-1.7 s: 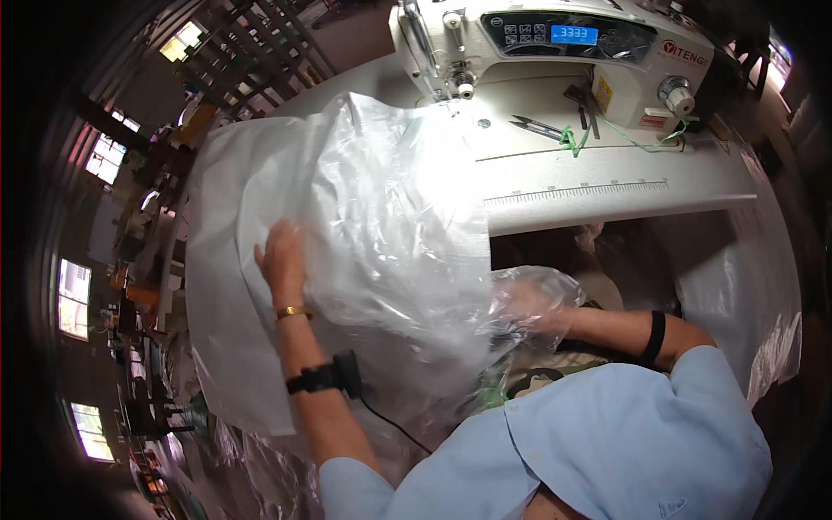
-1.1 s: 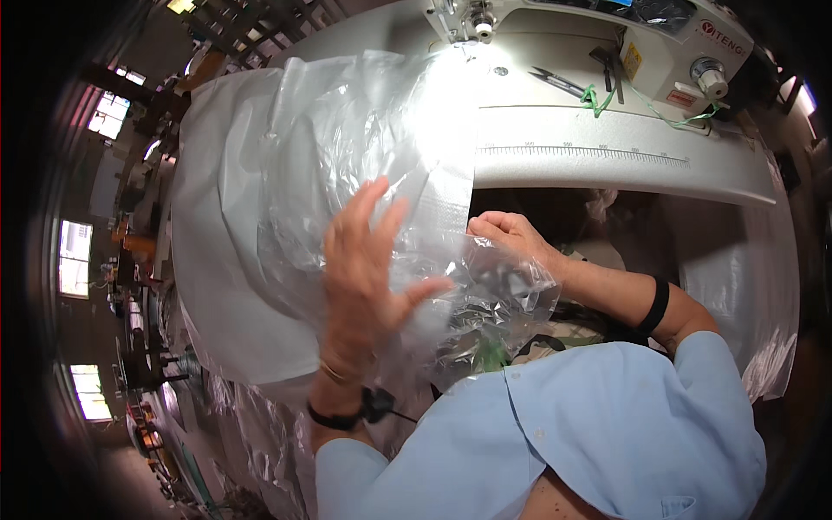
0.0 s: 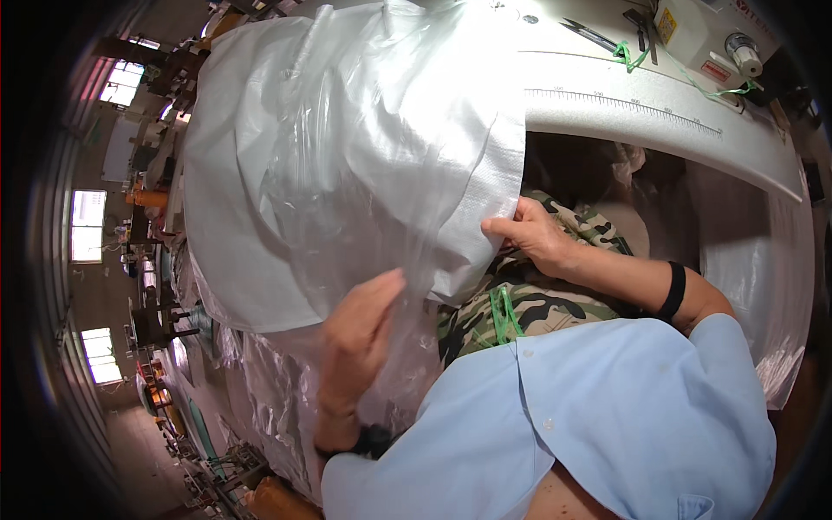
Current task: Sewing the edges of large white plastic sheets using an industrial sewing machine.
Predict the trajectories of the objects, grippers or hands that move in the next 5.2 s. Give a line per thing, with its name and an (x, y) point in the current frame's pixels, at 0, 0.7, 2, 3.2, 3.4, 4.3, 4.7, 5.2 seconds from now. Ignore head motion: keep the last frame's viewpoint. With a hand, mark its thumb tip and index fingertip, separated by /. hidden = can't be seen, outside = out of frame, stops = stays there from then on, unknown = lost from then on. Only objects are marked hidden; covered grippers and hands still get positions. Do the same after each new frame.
white woven plastic sheet: (429, 156) (439, 136) (409, 143) (423, 122) (428, 118) (415, 77) (420, 114) (419, 135)
clear plastic liner sheet: (345, 175) (369, 145) (356, 183) (370, 125) (382, 117) (361, 86) (357, 111) (362, 143)
left hand: (387, 305)/(394, 283) (493, 219)/(487, 226) (491, 266)/(501, 219) (488, 253)/(495, 222) (487, 250)/(494, 220) (478, 93)/(481, 87) (405, 83)/(383, 58) (384, 88)/(366, 71)
right hand: (483, 221)/(475, 219) (499, 261)/(499, 268) (515, 78)/(493, 70) (493, 68)/(498, 46) (489, 71)/(495, 47) (491, 54)/(489, 46) (506, 34)/(506, 29) (461, 201)/(478, 205)

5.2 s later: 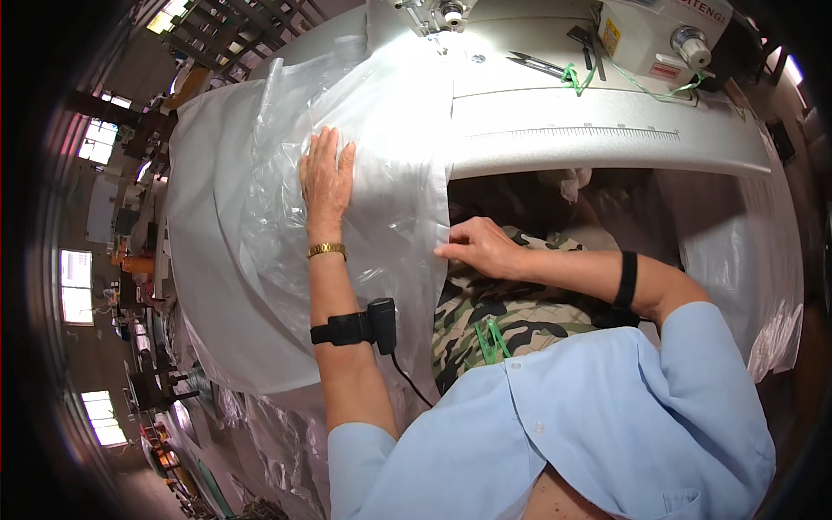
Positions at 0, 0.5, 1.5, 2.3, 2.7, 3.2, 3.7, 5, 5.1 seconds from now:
white woven plastic sheet: (390, 188) (409, 196) (405, 207) (413, 212) (403, 222) (386, 217) (373, 189) (391, 180) (396, 168)
clear plastic liner sheet: (338, 201) (332, 206) (338, 224) (351, 221) (355, 228) (346, 231) (344, 204) (348, 185) (346, 180)
left hand: (352, 146)/(333, 130) (342, 157)/(328, 139) (444, 290)/(435, 278) (419, 294)/(423, 297) (440, 303)/(441, 307) (453, 308)/(452, 309) (417, 320)/(421, 313) (448, 296)/(458, 270) (447, 276)/(457, 254)
right hand: (439, 248)/(455, 248) (485, 300)/(471, 306) (474, 311)/(462, 308) (457, 299)/(448, 298) (465, 327)/(451, 321) (462, 349)/(463, 340) (346, 340)/(327, 325) (440, 129)/(448, 98) (442, 125)/(445, 93)

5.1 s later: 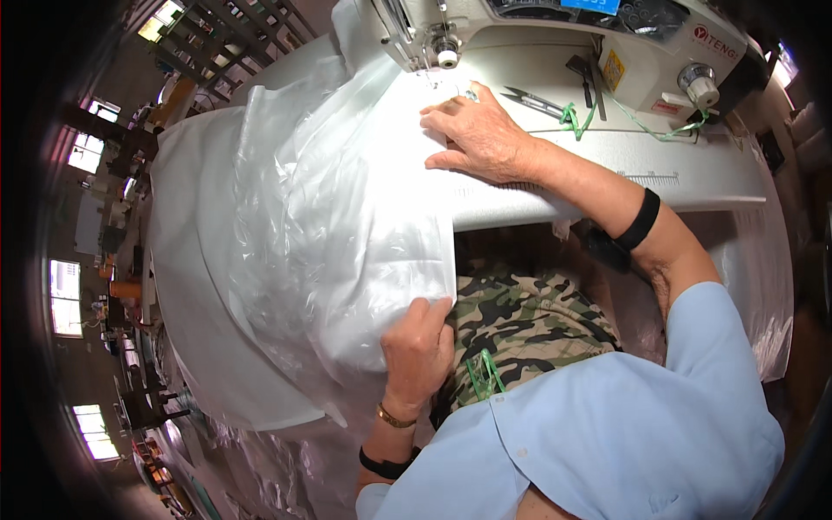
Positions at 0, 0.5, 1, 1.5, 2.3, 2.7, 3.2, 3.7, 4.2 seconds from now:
white woven plastic sheet: (383, 214) (365, 167) (384, 212) (383, 216) (403, 226) (407, 234) (406, 239) (402, 236) (406, 242)
clear plastic liner sheet: (331, 227) (309, 189) (308, 205) (322, 207) (316, 253) (323, 256) (323, 258) (318, 261) (314, 266)
left hand: (439, 325)/(449, 303) (420, 193)/(426, 194) (334, 202)/(319, 178) (322, 193)/(308, 173) (445, 322)/(427, 290) (440, 340)/(433, 342) (440, 327)/(434, 336) (421, 328)/(420, 342) (400, 327)/(392, 332)
right hand: (432, 165)/(435, 128) (424, 162)/(417, 122) (439, 118)/(461, 122) (436, 261)/(452, 267) (476, 355)/(461, 356) (475, 356)/(461, 359) (473, 361)/(462, 366) stops

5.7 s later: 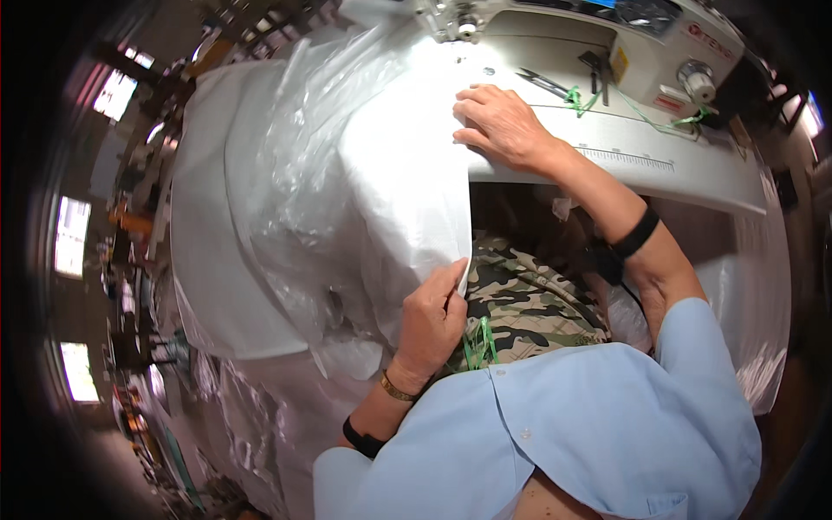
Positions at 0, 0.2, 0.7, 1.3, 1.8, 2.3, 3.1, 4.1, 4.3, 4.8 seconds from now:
white woven plastic sheet: (403, 175) (416, 158) (407, 123) (418, 160) (414, 179) (389, 188) (413, 177) (422, 202) stops
clear plastic liner sheet: (318, 188) (327, 160) (335, 132) (324, 154) (330, 175) (318, 178) (334, 167) (340, 180) (336, 188) (345, 189)
left hand: (455, 289)/(465, 259) (466, 281)/(472, 260) (440, 180)/(445, 170) (404, 112)/(401, 88) (492, 295)/(502, 277) (317, 279)/(314, 264) (412, 222)/(408, 211) (390, 231)/(404, 240) (409, 249)/(425, 253) (417, 276)/(410, 278)
right hand: (458, 131)/(462, 111) (455, 114)/(463, 97) (452, 121)/(463, 102) (462, 85)/(462, 74) (436, 182)/(474, 182) (450, 250)/(454, 250) (464, 276)/(468, 271) (463, 284)/(463, 268) (459, 283)/(449, 258) (473, 277)/(471, 254)

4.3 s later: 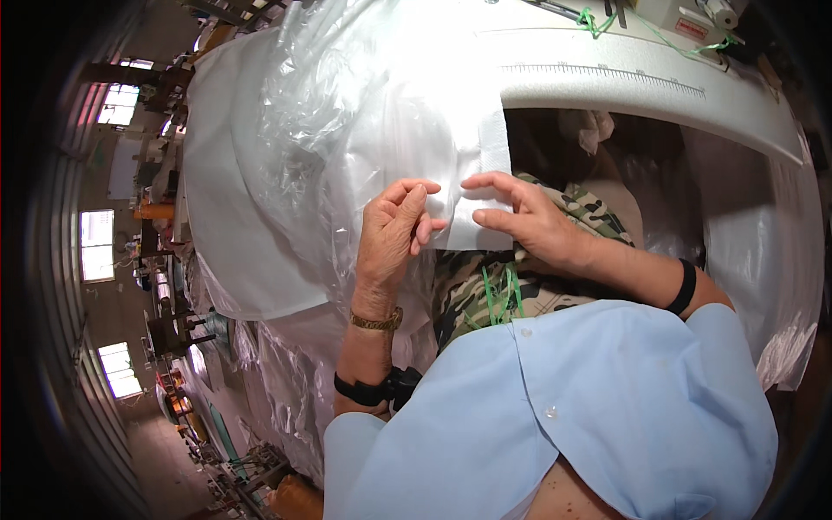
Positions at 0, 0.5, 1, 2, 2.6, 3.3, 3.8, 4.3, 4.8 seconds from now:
white woven plastic sheet: (429, 136) (429, 139) (430, 156) (430, 156) (430, 156) (430, 156) (430, 156) (430, 156) (438, 144)
clear plastic liner sheet: (338, 130) (348, 131) (356, 127) (365, 151) (366, 151) (363, 159) (366, 165) (368, 157) (361, 148)
left hand: (421, 185)/(439, 189) (432, 213)/(425, 216) (404, 190)/(415, 214) (451, 269)/(444, 220) (433, 255)/(421, 208) (426, 281)/(434, 246) (408, 297)/(389, 253) (433, 284)/(441, 264) (452, 266)/(457, 257)
right hand: (478, 218)/(467, 194) (494, 212)/(491, 189) (447, 237)/(438, 228) (475, 262)/(469, 264) (473, 291)/(449, 266) (479, 308)/(425, 287) (466, 286)/(430, 268) (470, 268)/(456, 260) (505, 179)/(523, 164)

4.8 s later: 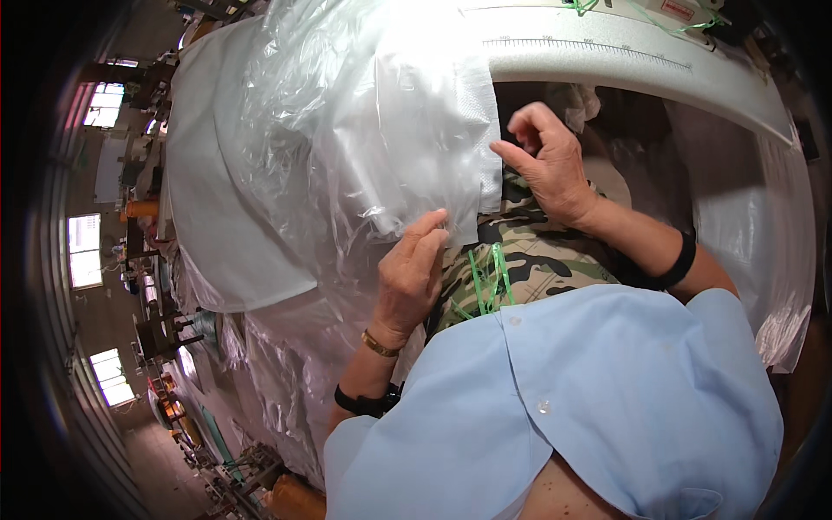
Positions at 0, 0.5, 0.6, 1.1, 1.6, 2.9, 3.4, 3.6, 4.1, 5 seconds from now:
white woven plastic sheet: (422, 117) (422, 119) (420, 121) (417, 127) (422, 120) (400, 114) (397, 121) (397, 130) (402, 128) (396, 141)
clear plastic liner sheet: (345, 123) (351, 120) (349, 122) (348, 124) (346, 121) (334, 112) (328, 126) (326, 126) (327, 129) (320, 139)
left hand: (439, 243)/(444, 232) (462, 238)/(472, 217) (467, 242)/(477, 221) (463, 225)/(464, 219) (476, 230)/(489, 211) (440, 314)/(442, 276) (342, 237)/(346, 222) (362, 275)/(354, 250) (481, 217)/(509, 212) (473, 202)/(466, 185)
right hand: (491, 153)/(510, 138) (488, 208)/(475, 212) (490, 212)/(476, 217) (495, 209)/(483, 215) (498, 198)/(485, 222) (478, 217)/(487, 242) (476, 218)/(480, 239) (472, 222)/(483, 241) (473, 224)/(480, 245) (499, 235)/(508, 234)

